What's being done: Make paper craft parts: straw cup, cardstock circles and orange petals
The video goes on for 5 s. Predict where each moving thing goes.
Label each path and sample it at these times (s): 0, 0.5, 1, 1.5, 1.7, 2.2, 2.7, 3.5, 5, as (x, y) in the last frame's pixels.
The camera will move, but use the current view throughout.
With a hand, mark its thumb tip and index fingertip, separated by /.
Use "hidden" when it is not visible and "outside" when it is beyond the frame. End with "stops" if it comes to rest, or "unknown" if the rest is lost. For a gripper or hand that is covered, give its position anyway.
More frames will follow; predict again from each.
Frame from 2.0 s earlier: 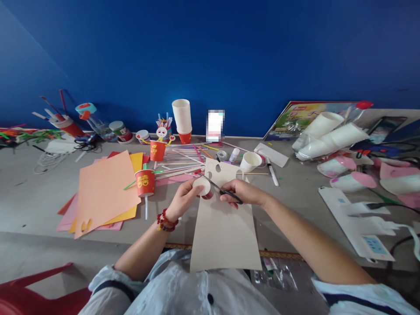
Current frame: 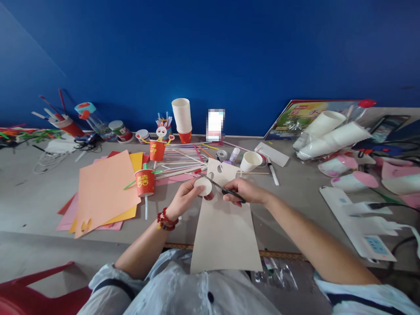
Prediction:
black-handled scissors: (226, 190) (226, 190) (227, 190) (226, 190) (226, 190) (226, 190) (228, 189) (229, 187) (261, 205)
right hand: (220, 199)/(235, 200) (221, 198)/(237, 199) (222, 197)/(238, 200) (221, 199)/(237, 200) (220, 200)/(234, 200) (221, 198)/(237, 199) (223, 198)/(238, 197) (224, 197)/(239, 194) (246, 205)/(251, 197)

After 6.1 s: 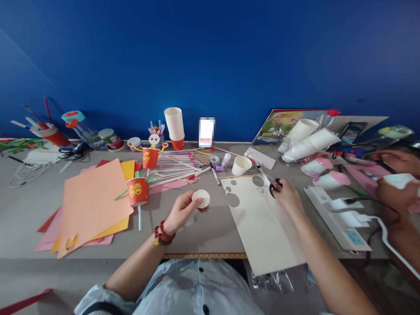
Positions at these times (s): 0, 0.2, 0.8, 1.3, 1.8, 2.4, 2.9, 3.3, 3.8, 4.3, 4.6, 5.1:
black-handled scissors: (270, 184) (268, 181) (227, 200) (208, 200) (221, 200) (241, 193) (235, 190) stops
white cardstock circle: (201, 199) (202, 200) (217, 212) (215, 205) (208, 198) (204, 203) (207, 203) (206, 204) (203, 203) (202, 198) (202, 195) (202, 203)
left hand: (203, 198)/(206, 199) (204, 198)/(206, 201) (217, 213)/(223, 213) (212, 204)/(219, 206) (206, 200)/(212, 204) (207, 198)/(204, 196) (207, 197)/(203, 202) (204, 201)/(202, 201) (200, 202)/(199, 200) (197, 196)/(196, 194) (199, 197)/(197, 201) (199, 199)/(200, 199)
right hand: (271, 187)/(273, 183) (269, 185)/(276, 179) (226, 204)/(231, 205) (210, 210)/(209, 203) (223, 205)/(225, 209) (243, 196)/(246, 198) (211, 205)/(216, 206) (209, 200)/(213, 206) (206, 197)/(207, 199) (205, 196)/(206, 195) (204, 197)/(209, 198) (205, 199)/(209, 204)

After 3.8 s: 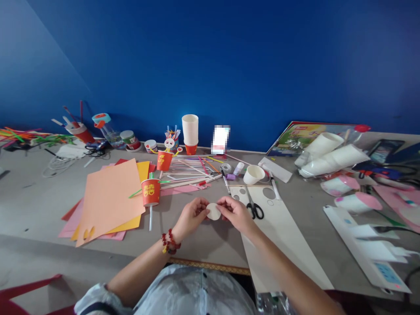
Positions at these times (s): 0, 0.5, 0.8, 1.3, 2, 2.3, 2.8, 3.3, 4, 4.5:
white cardstock sheet with holes: (278, 234) (278, 234) (278, 234) (278, 234) (278, 234) (278, 234) (274, 234) (263, 232) (263, 230) (257, 230)
white cardstock circle: (213, 211) (212, 206) (213, 203) (213, 211) (197, 209) (187, 199) stops
left hand: (211, 210)/(209, 207) (208, 203)/(207, 201) (210, 205)/(208, 208) (210, 206)/(211, 207) (194, 204)/(195, 204) (195, 204)/(195, 201) (199, 227)/(201, 209) (199, 217)/(198, 202) (234, 253)/(236, 225) (235, 255)/(234, 224)
right hand: (217, 205)/(218, 207) (216, 204)/(217, 204) (216, 205)/(219, 207) (216, 208)/(220, 212) (261, 208)/(261, 211) (260, 211)/(259, 207) (245, 220)/(246, 203) (236, 217)/(240, 202) (262, 187)/(262, 183) (223, 182)/(219, 173)

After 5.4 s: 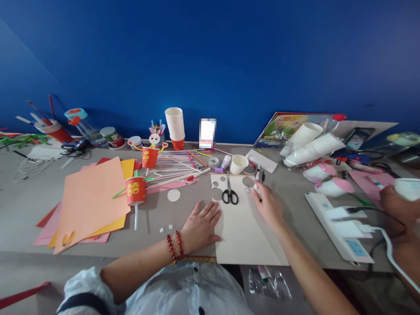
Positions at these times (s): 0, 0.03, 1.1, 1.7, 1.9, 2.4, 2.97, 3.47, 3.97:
white cardstock sheet with holes: (246, 217) (246, 217) (239, 210) stops
black and white pen: (257, 187) (257, 187) (253, 175) (257, 185) (256, 177) (253, 178) (255, 179) stops
left hand: (224, 240)/(222, 212) (224, 240)/(222, 212) (218, 227)/(218, 203) (219, 228)/(218, 204) (220, 227)/(219, 203) (221, 241)/(222, 213) (219, 250)/(223, 225) (195, 250)/(200, 248) (127, 213)/(120, 206)
right hand: (253, 190)/(253, 181) (252, 190)/(252, 181) (243, 183)/(245, 171) (256, 186)/(253, 175) (252, 188)/(250, 177) (246, 192)/(246, 182) (246, 192)/(248, 181) stops

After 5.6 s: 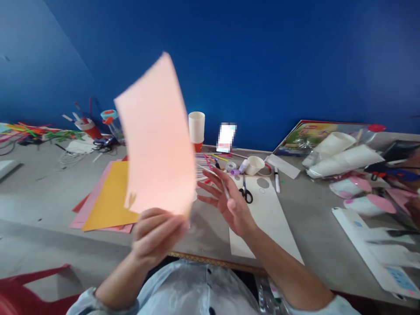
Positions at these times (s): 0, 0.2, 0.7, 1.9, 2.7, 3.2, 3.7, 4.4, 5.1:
light orange paper sheet: (157, 144) (202, 167) (307, 192) (298, 217) (260, 218) (257, 214) (255, 208) stops
black and white pen: (224, 186) (239, 188) (342, 243) (348, 255) (298, 214) (290, 202) (277, 223) (276, 248) (278, 252)
left hand: (187, 228)/(193, 233) (219, 241)/(225, 244) (160, 192)/(141, 176) (220, 241)/(227, 227) (236, 252)/(240, 228) (236, 246)/(240, 224) (236, 243)/(240, 221) stops
right hand: (230, 200)/(217, 171) (221, 180)/(228, 162) (308, 218)/(326, 210) (316, 239)/(333, 228) (280, 220)/(287, 204) (278, 213)/(278, 198) (274, 227)/(268, 209) (265, 237)/(258, 234) (258, 240)/(257, 245)

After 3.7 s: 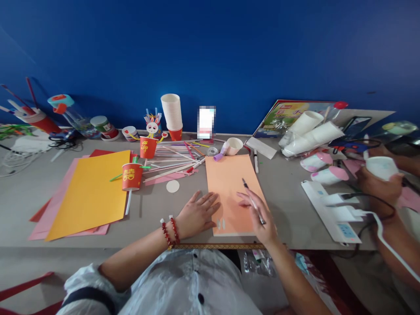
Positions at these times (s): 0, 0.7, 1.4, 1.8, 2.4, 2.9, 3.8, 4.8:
black and white pen: (253, 202) (252, 224) (254, 227) (252, 229) (254, 230) (252, 228) stops
right hand: (251, 206)/(246, 190) (243, 216)/(237, 214) (237, 219)/(237, 224) (234, 220)/(234, 223) (236, 221)/(238, 228) stops

